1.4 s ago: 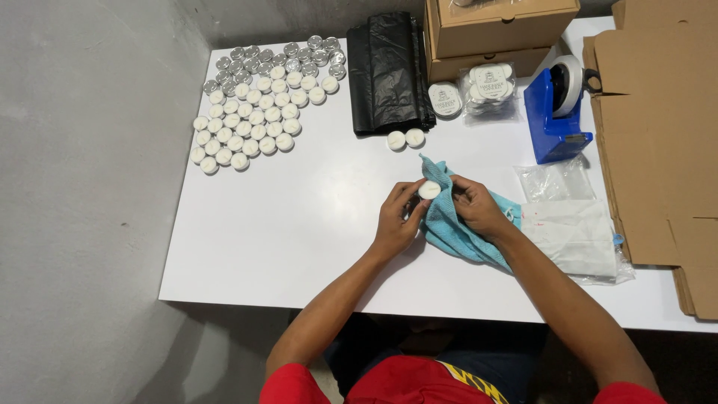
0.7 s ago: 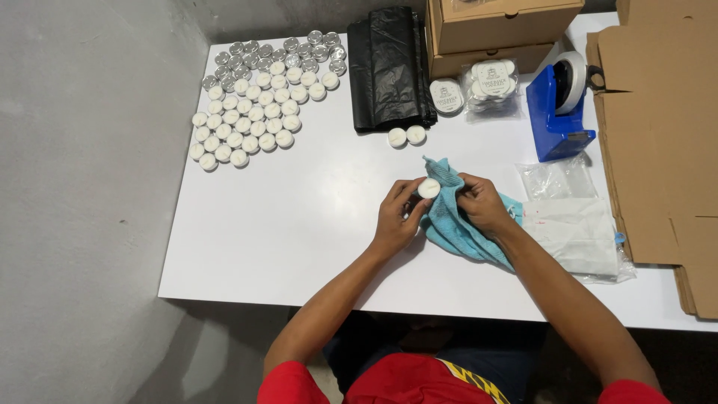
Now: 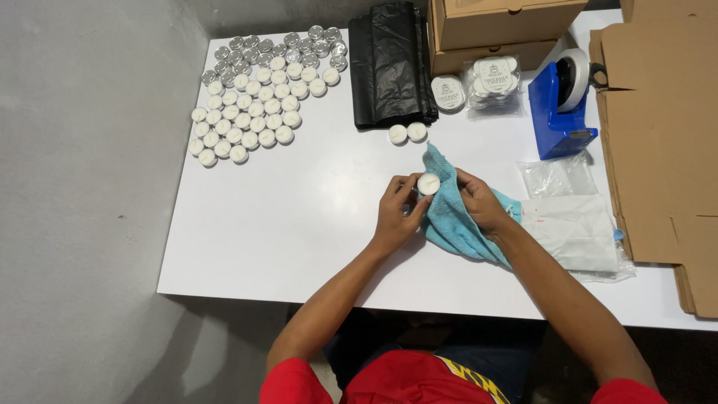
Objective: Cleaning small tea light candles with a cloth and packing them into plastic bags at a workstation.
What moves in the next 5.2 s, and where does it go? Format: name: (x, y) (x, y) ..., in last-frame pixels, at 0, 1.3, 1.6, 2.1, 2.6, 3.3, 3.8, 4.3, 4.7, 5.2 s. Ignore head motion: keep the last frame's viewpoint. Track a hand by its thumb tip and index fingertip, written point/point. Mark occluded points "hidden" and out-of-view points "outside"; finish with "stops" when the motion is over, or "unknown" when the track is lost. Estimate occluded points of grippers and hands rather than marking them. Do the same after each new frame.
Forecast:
white tea light candle: (429, 183) (431, 185) (430, 187) (428, 186) (380, 155) (387, 133) stops
white tea light candle: (284, 135) (284, 135) (284, 135) (284, 135) (284, 135) (284, 135) (284, 135) (284, 135) (304, 138) (437, 174)
left hand: (430, 196)/(422, 171) (432, 198)/(425, 173) (429, 200)/(424, 174) (430, 199)/(424, 174) (383, 167)/(371, 149) (392, 144)/(379, 131) (336, 147)/(322, 141) (293, 138)/(277, 147) (310, 147)/(294, 142) (437, 187)/(430, 163)
right hand: (440, 190)/(431, 172) (435, 197)/(429, 180) (437, 195)/(428, 184) (440, 195)/(432, 187) (446, 182)/(447, 184) (442, 185)/(442, 187) (446, 185)/(445, 185) (444, 184)/(443, 187) (445, 182)/(441, 182) (446, 184)/(441, 171)

